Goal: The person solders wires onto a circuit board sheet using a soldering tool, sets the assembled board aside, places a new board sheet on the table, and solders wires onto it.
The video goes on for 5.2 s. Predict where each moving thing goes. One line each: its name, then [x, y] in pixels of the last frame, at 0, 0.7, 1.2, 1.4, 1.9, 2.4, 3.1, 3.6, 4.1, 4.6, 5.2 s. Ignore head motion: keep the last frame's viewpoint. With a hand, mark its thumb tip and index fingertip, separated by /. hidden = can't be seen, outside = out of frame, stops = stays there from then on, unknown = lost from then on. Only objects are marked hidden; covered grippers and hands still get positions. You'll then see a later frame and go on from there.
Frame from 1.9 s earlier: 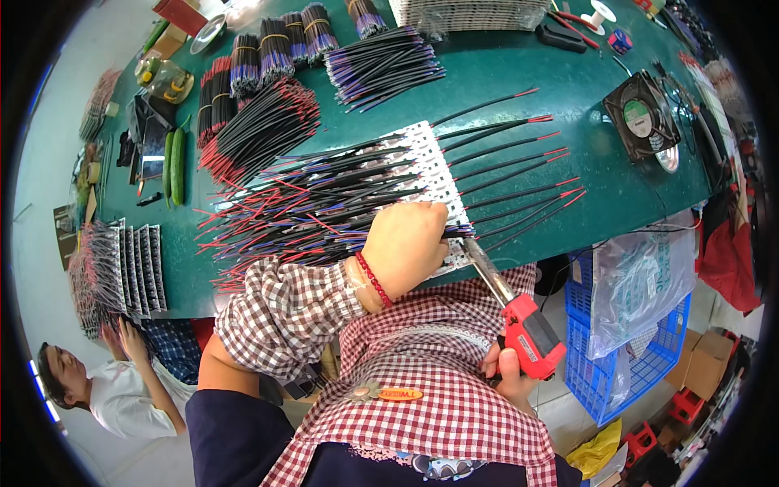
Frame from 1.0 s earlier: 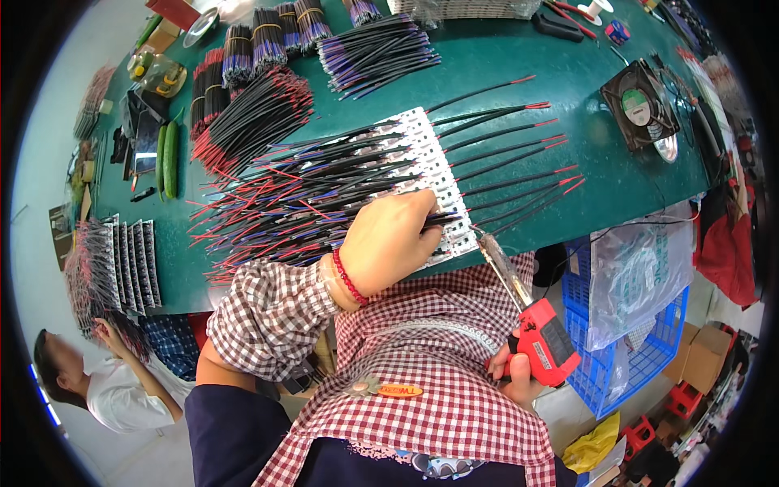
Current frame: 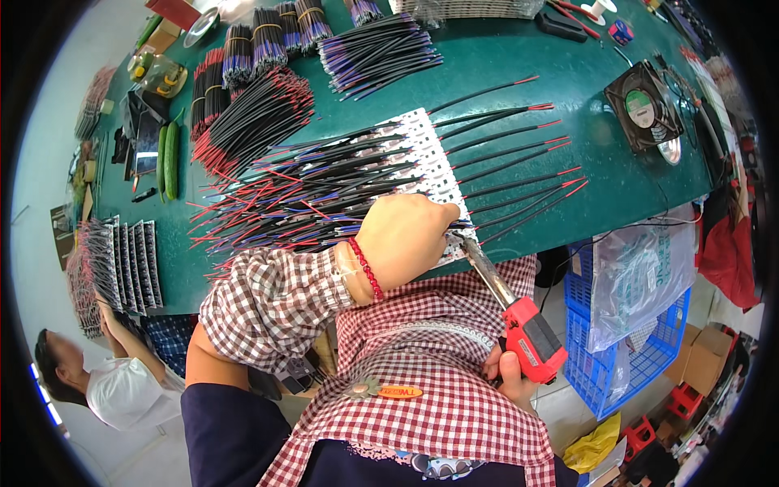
red soldering gun: [531, 336] [535, 342] [531, 341] [529, 341] [539, 348] [541, 354] [530, 348] stops
small bunch of blue-tipped black wires: [450, 225] [451, 227] [452, 234] [453, 237] [452, 236] [447, 245] [452, 241] stops
left hand: [440, 234]/[438, 225] [439, 237]/[432, 229] [442, 242]/[431, 233] [444, 245]/[432, 235] [440, 246]/[431, 236] [440, 253]/[429, 247] [441, 247]/[430, 243] stops
right hand: [505, 352]/[494, 357] [509, 359]/[505, 343] [503, 356]/[494, 361] [503, 355]/[493, 359] [517, 363]/[504, 362] [519, 369]/[504, 369] [501, 362]/[494, 365] [507, 362]/[500, 359] [516, 363]/[503, 367] [515, 361]/[501, 369] [506, 365]/[506, 348]

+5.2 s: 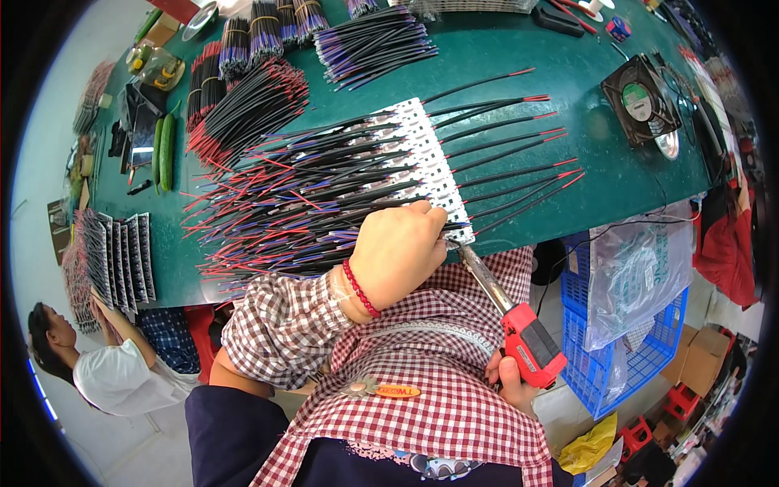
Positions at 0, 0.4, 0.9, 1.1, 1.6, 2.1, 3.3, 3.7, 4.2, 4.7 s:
red soldering gun: [531, 343] [537, 344] [533, 347] [530, 348] [536, 350] [565, 341] [644, 291] [655, 310] [659, 334] [656, 328]
circuit board sheet covered with wires: [363, 185] [363, 185] [363, 185] [363, 185] [363, 185] [363, 185] [329, 212] [290, 278] [250, 351] [250, 351]
small bunch of blue-tipped black wires: [448, 226] [448, 228] [447, 231] [453, 237] [454, 239] [429, 244] hidden hidden hidden hidden
left hand: [438, 237]/[428, 232] [437, 238]/[427, 235] [439, 242]/[431, 235] [440, 249]/[435, 237] [440, 250]/[436, 238] [423, 247]/[410, 239] [387, 271]/[402, 233] [280, 312]/[244, 292] [502, 270]/[451, 285] [457, 295]/[466, 290]
right hand: [502, 361]/[502, 344] [511, 359]/[498, 363] [504, 362]/[495, 366] [504, 362]/[494, 364] [507, 366]/[503, 349] [543, 355]/[538, 327] [623, 299]/[615, 273] [644, 315]/[635, 292] [648, 335]/[643, 309] [644, 327]/[647, 305]

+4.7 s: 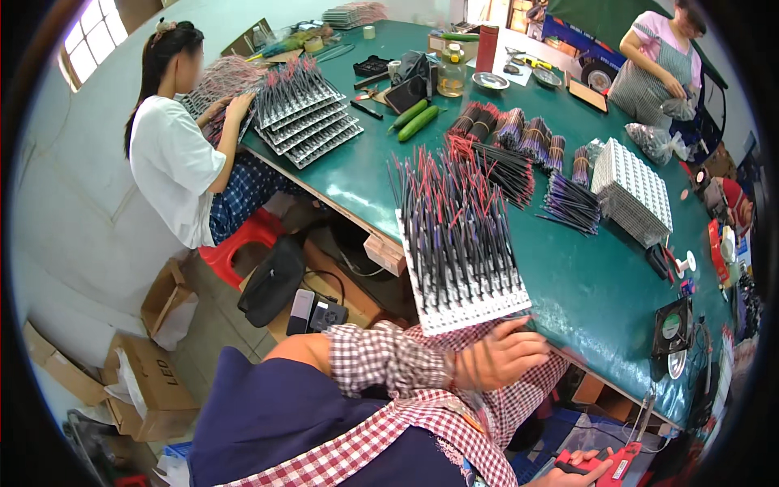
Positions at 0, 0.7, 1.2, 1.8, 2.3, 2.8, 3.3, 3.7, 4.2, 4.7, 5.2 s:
red soldering gun: [618, 466] [609, 470] [609, 462] [625, 440] [642, 394] [645, 369] [644, 364] [632, 393] [621, 448] [638, 380] [617, 342]
circuit board sheet covered with wires: [460, 262] [462, 265] [449, 249] [453, 257] [428, 250] [307, 81] [301, 102] [298, 86] stops
bare white circuit board sheet: [639, 183] [639, 183] [639, 183] [639, 183] [639, 183] [639, 183] [639, 183] [639, 183] [626, 179] [567, 301] [547, 310]
left hand: [529, 361]/[547, 354] [544, 381]/[566, 368] [516, 241]/[515, 220] [424, 276]/[432, 274] [389, 274]/[405, 253] [273, 90]/[280, 91] [254, 95]/[236, 86] [467, 102]/[476, 94] [597, 163]/[599, 153] [529, 304]/[531, 263] [526, 204]/[538, 169]
right hand: [612, 461]/[618, 450] [603, 468]/[602, 454] [604, 460]/[602, 446] [619, 441]/[602, 434] [625, 418]/[620, 412] [632, 387]/[627, 381] [627, 388]/[623, 380] [625, 393]/[620, 381] [617, 447]/[614, 438] [632, 383]/[626, 367] [613, 347]/[602, 333]

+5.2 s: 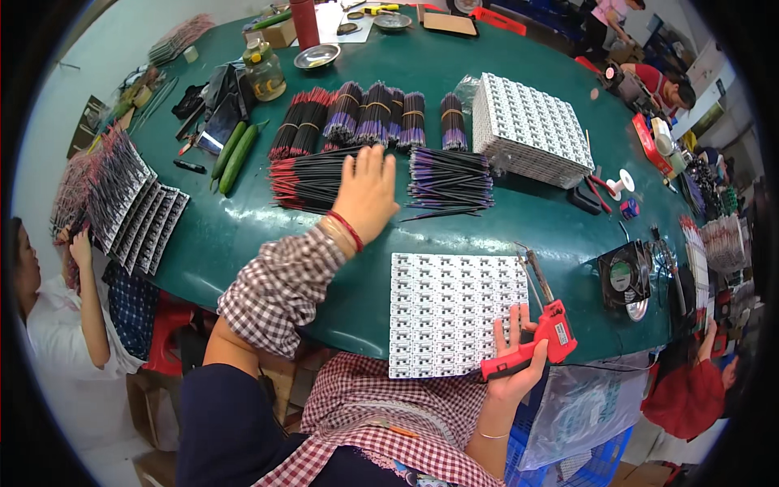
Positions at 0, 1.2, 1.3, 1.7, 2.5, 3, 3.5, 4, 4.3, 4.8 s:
red soldering gun: [553, 332] [549, 331] [550, 332] [551, 338] [547, 359] [529, 338] [585, 341] [521, 353] [505, 321] [535, 291]
bunch of red-tipped black wires: [341, 183] [297, 131] [259, 154] [306, 192] [321, 242] [332, 259] [394, 340] [395, 360] [389, 350] [414, 343]
left hand: [391, 202]/[390, 155] [308, 143]/[305, 143] [284, 145]/[290, 142] [319, 169]/[319, 163] [355, 244]/[350, 234] [372, 259]/[362, 249] [443, 377]/[458, 335] [434, 399]/[454, 368] [431, 374]/[446, 347] [445, 369]/[466, 339]
right hand: [549, 340]/[532, 325] [542, 339]/[528, 324] [543, 338]/[528, 324] [544, 344]/[530, 330] [538, 371]/[523, 352] [510, 352]/[505, 341] [582, 364]/[556, 330] [561, 434]/[546, 410] [622, 453]/[620, 447] unknown

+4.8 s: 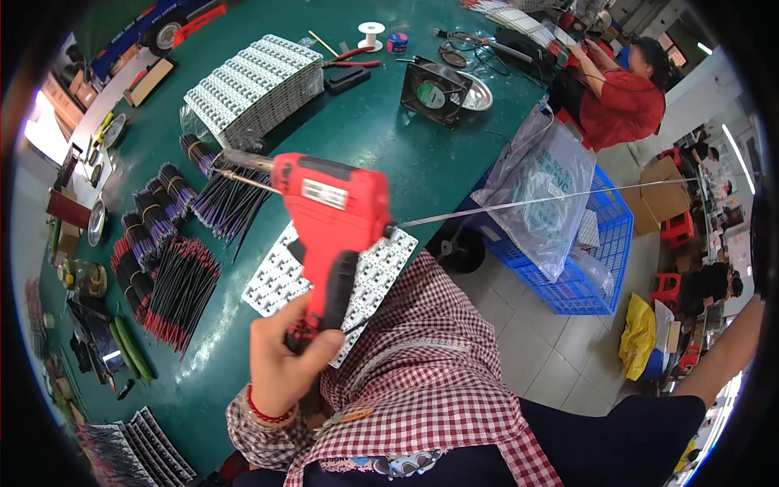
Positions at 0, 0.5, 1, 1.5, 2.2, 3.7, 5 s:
red soldering gun: [331, 209] [314, 243] [367, 251] [362, 233] [342, 274] [353, 278] [370, 286]
bunch of red-tipped black wires: [295, 347] [302, 353] [336, 367] [232, 338] [237, 338] [237, 337] [244, 347]
left hand: [336, 337]/[328, 299] [330, 336]/[318, 316] [386, 348]/[366, 328] [240, 313]/[231, 311] [249, 306]/[243, 306] [248, 307]/[241, 304] [257, 317]/[249, 319]
right hand: [720, 184]/[705, 184] [553, 322]/[541, 325] [397, 259]/[368, 247] [358, 262]/[350, 240] [341, 307]/[345, 313] [350, 309]/[346, 295] [365, 318]/[360, 305]

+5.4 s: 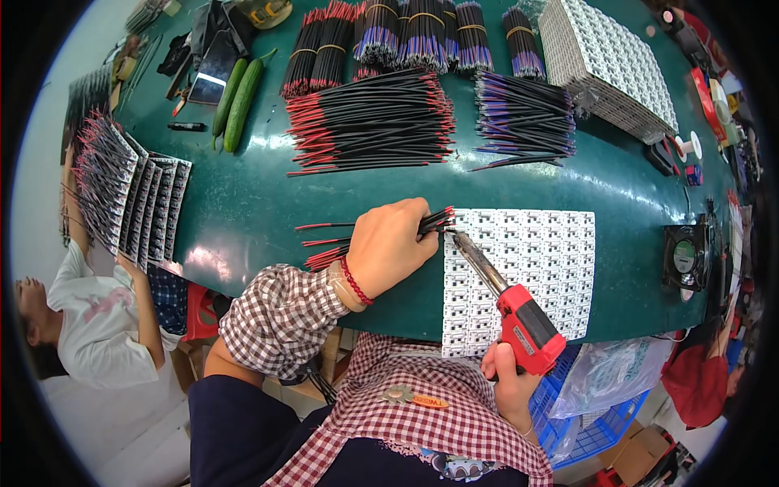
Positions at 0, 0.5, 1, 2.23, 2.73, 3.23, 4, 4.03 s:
red soldering gun: [527, 329] [532, 332] [532, 335] [535, 349] [523, 343] [527, 345] [549, 364] [550, 365]
bunch of red-tipped black wires: [380, 240] [380, 240] [380, 239] [375, 253] [377, 254] [377, 253] [373, 257] [376, 259]
left hand: [429, 232]/[417, 223] [430, 232]/[421, 221] [430, 231]/[427, 219] [428, 245]/[417, 233] [426, 245]/[415, 237] [428, 244]/[425, 231] [424, 243]/[417, 227] [425, 249]/[418, 234]
right hand: [496, 347]/[497, 336] [505, 350]/[504, 332] [503, 351]/[501, 339] [507, 366]/[510, 344] [493, 359]/[488, 362] [500, 361]/[499, 348] [521, 379]/[523, 354] [520, 380]/[523, 355]

